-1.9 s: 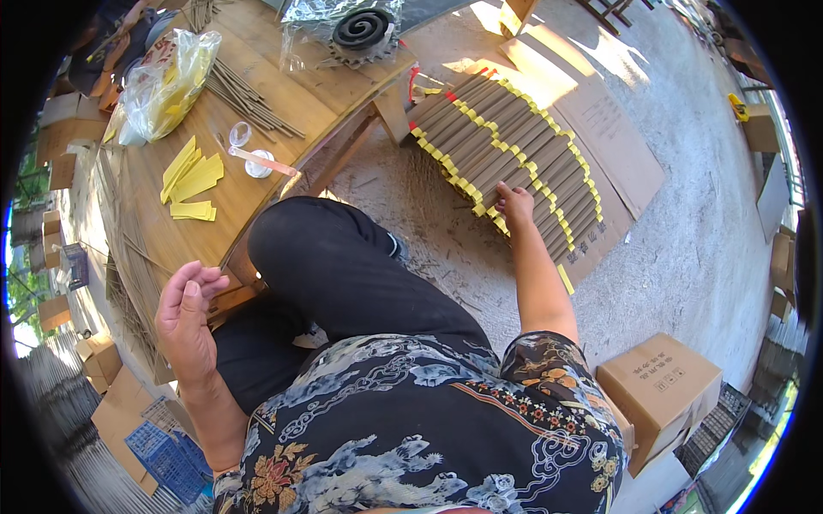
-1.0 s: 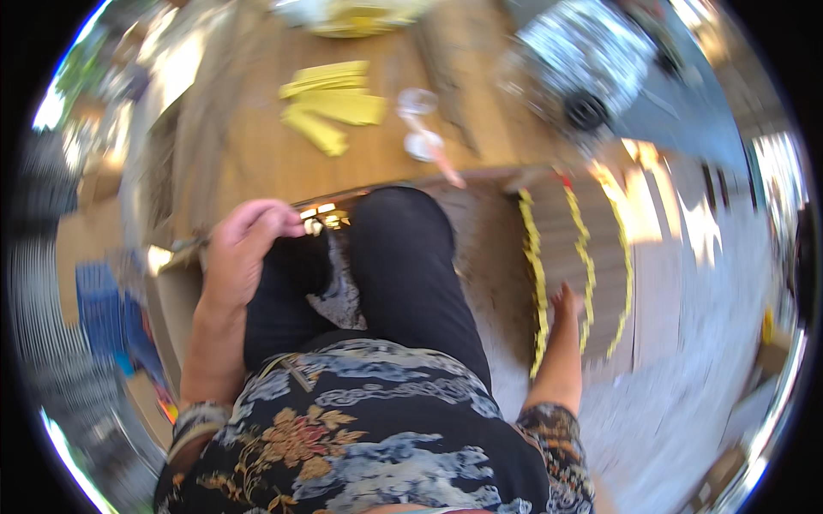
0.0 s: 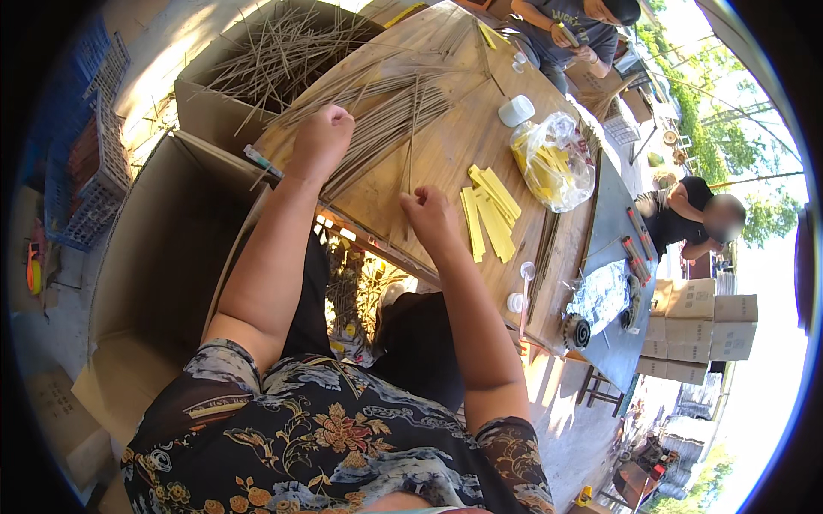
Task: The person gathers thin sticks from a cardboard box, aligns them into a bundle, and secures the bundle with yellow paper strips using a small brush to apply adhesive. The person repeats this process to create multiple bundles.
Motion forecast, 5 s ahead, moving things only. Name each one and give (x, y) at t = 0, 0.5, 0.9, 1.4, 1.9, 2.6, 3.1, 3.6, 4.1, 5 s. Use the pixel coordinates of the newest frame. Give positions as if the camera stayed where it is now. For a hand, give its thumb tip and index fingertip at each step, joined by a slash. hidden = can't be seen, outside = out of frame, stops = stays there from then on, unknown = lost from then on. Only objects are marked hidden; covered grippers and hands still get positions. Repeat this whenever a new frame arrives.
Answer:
bundle of thin brown sticks: (383, 126) (388, 119) (382, 115) (381, 126) (403, 144) (389, 134) (404, 138) (430, 157) (465, 149) (479, 127)
left hand: (349, 116)/(349, 120) (356, 128)/(354, 137) (356, 124)/(353, 126) (350, 116)/(353, 117) (347, 114)/(353, 115) (357, 121)/(363, 126) (365, 123)/(371, 127) (372, 108)/(364, 104) (359, 98)/(349, 101) (515, 159)/(525, 127)
right hand: (406, 196)/(419, 197) (368, 124)/(374, 140) (371, 126)/(377, 142) (375, 125)/(378, 131) (393, 133)/(402, 133) (373, 126)/(378, 130) (393, 130)/(399, 132) (420, 149)/(424, 161) (452, 141)/(456, 151) (416, 161)/(432, 136)

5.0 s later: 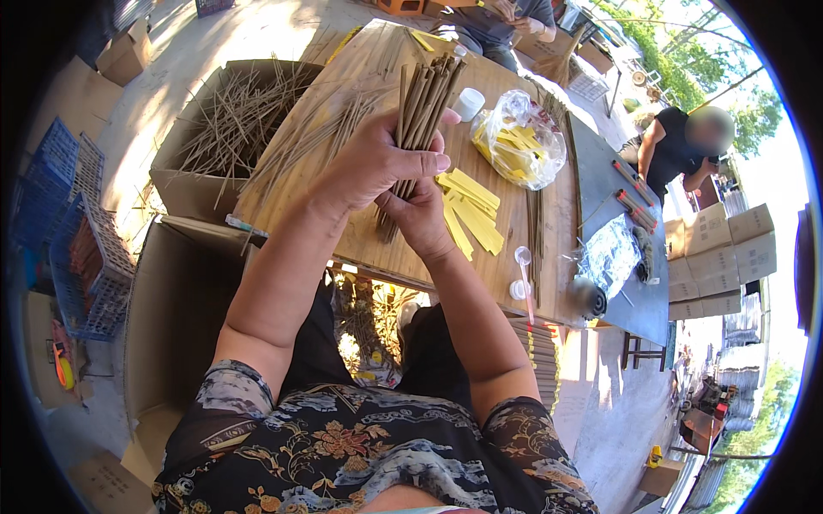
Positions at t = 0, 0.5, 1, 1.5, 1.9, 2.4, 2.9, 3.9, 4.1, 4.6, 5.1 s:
bundle of thin brown sticks: (411, 141) (415, 132) (415, 181) (394, 197) (410, 216) (394, 226) (358, 273) (367, 292) (368, 297) (353, 288) (357, 291)
left hand: (449, 161)/(454, 125) (451, 153)/(456, 130) (404, 135)/(407, 82) (322, 99)/(323, 91) unknown
right hand: (373, 189)/(383, 161) (371, 207)/(381, 215) (382, 251)/(394, 259) (377, 272)/(393, 278) (384, 274)/(396, 292) (374, 291)/(386, 310) (355, 325)/(351, 316) (386, 317)/(339, 315) (380, 318)/(340, 317) (380, 341)/(352, 331) (388, 332)/(346, 333)

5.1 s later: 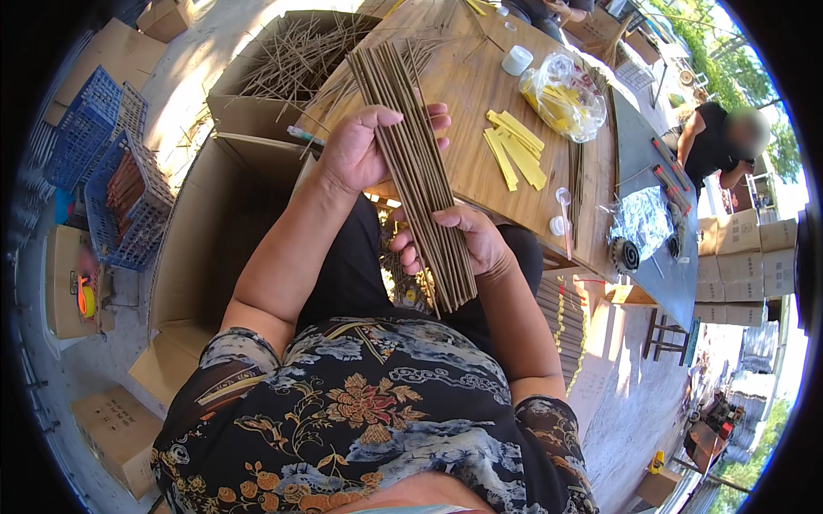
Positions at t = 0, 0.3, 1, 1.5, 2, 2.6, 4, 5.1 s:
bundle of thin brown sticks: (417, 173) (412, 183) (408, 171) (407, 174) (382, 181) (393, 170) (425, 134) (436, 139)
left hand: (395, 115)/(431, 101) (399, 101)/(418, 98) (415, 110)/(420, 102) (411, 110)/(403, 101) (334, 59)/(358, 58) (202, 97)/(208, 100) (240, 280)/(237, 279) (242, 273)/(239, 271)
right hand: (441, 215)/(400, 216) (430, 213)/(398, 215) (416, 229)/(409, 232) (414, 236)/(417, 243) (407, 239)/(404, 252) (405, 238)/(418, 246) (425, 192)/(431, 202) (432, 193)/(431, 196)

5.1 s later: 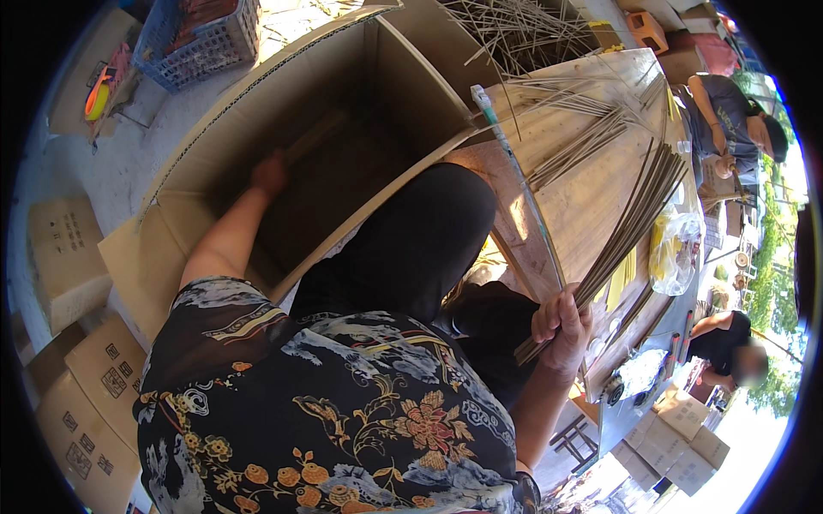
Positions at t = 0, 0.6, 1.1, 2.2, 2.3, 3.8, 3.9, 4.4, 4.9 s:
bundle of thin brown sticks: (611, 257) (623, 284) (640, 292) (642, 259) (642, 259) (627, 237) (631, 241) (683, 217) (670, 207)
loose handful of thin brown sticks: (302, 144) (321, 113) (449, 65) (561, 125) (560, 125) (603, 132) stops
left hand: (283, 165)/(280, 159) (292, 155)/(295, 123) (423, 115)/(435, 81) (586, 132)/(573, 103) (582, 127)/(570, 103) (637, 225)/(633, 219) (643, 229)/(638, 220) (682, 280)/(698, 249) (671, 263)/(678, 247)
right hand: (571, 296)/(565, 294) (581, 315)/(572, 317) (599, 321)/(591, 318) (622, 269)/(614, 271) (622, 269)/(614, 271) (610, 261)/(598, 251) (609, 265)/(600, 254) (615, 243)/(632, 214) (603, 223)/(629, 211)

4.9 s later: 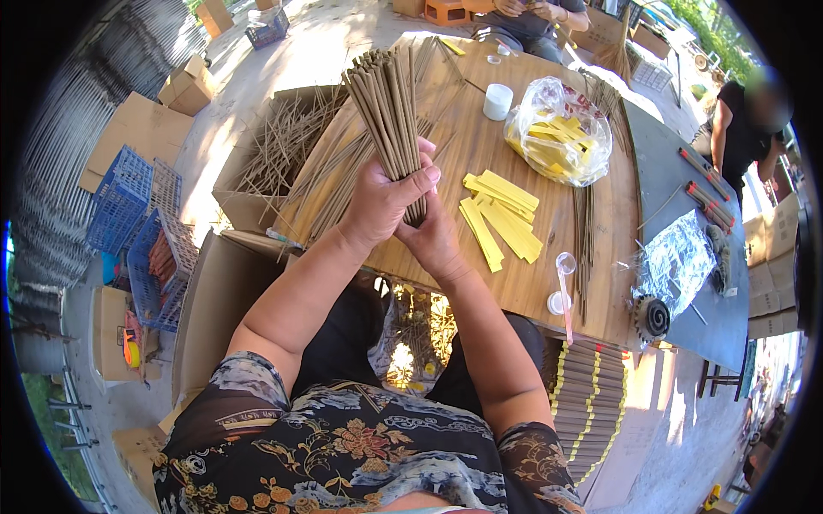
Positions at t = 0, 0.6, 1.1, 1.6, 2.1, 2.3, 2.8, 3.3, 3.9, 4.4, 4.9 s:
bundle of thin brown sticks: (399, 141) (369, 206) (356, 298) (334, 276) (319, 309) (329, 312) (334, 317) (339, 310) (337, 312) (337, 308) (336, 315)
left hand: (435, 173)/(428, 154) (379, 170)/(382, 181) (336, 193)/(343, 209) (294, 184)/(304, 210) (262, 199)/(285, 209) (293, 212)/(313, 216) (298, 213)/(309, 232) (316, 220)/(323, 243) (318, 213)/(318, 240) (320, 214)/(318, 235) (312, 219)/(316, 238)
right hand: (393, 218)/(411, 181) (383, 298)/(395, 298) (357, 351)/(374, 353) (359, 341)/(374, 334) (337, 368)/(354, 365) (339, 370)/(353, 366) (342, 364)/(360, 373) (341, 358)/(361, 366) (337, 358)/(363, 368) (336, 362)/(348, 356) (338, 357)/(354, 365)

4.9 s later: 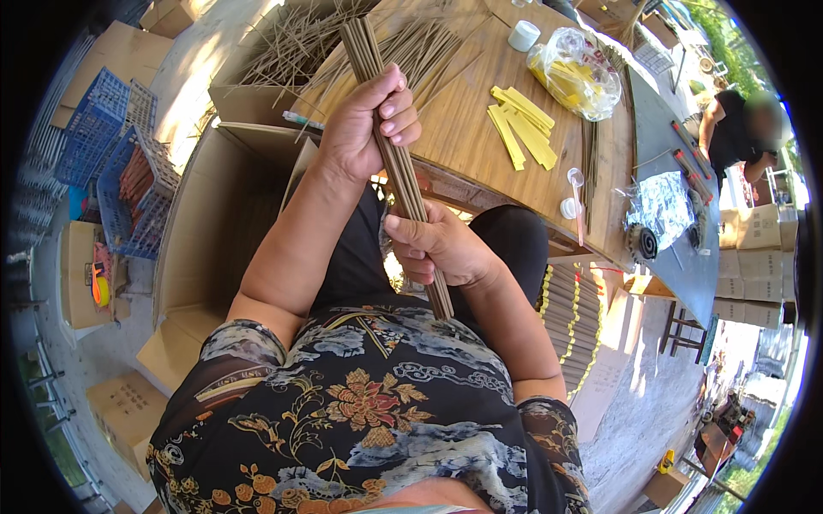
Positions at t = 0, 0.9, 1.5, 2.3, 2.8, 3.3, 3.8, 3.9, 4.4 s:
bundle of thin brown sticks: (400, 170) (401, 160) (392, 142) (392, 155) (388, 164) (385, 165) (422, 124) (418, 128) (430, 130)
left hand: (397, 69)/(392, 90) (409, 74)/(405, 95) (401, 73)/(399, 91) (391, 63)/(382, 86) (379, 57)/(383, 74) (364, 53)/(370, 63) (276, 42)/(327, 18) (294, 41)/(317, 29) (422, 118)/(423, 84)
right hand: (389, 221)/(404, 232) (386, 215)/(401, 224) (392, 206)/(408, 214) (390, 212)/(392, 205) (377, 216)/(393, 226) (380, 216)/(395, 230) (419, 187)/(428, 185) (414, 194)/(419, 190) (410, 188)/(420, 192)

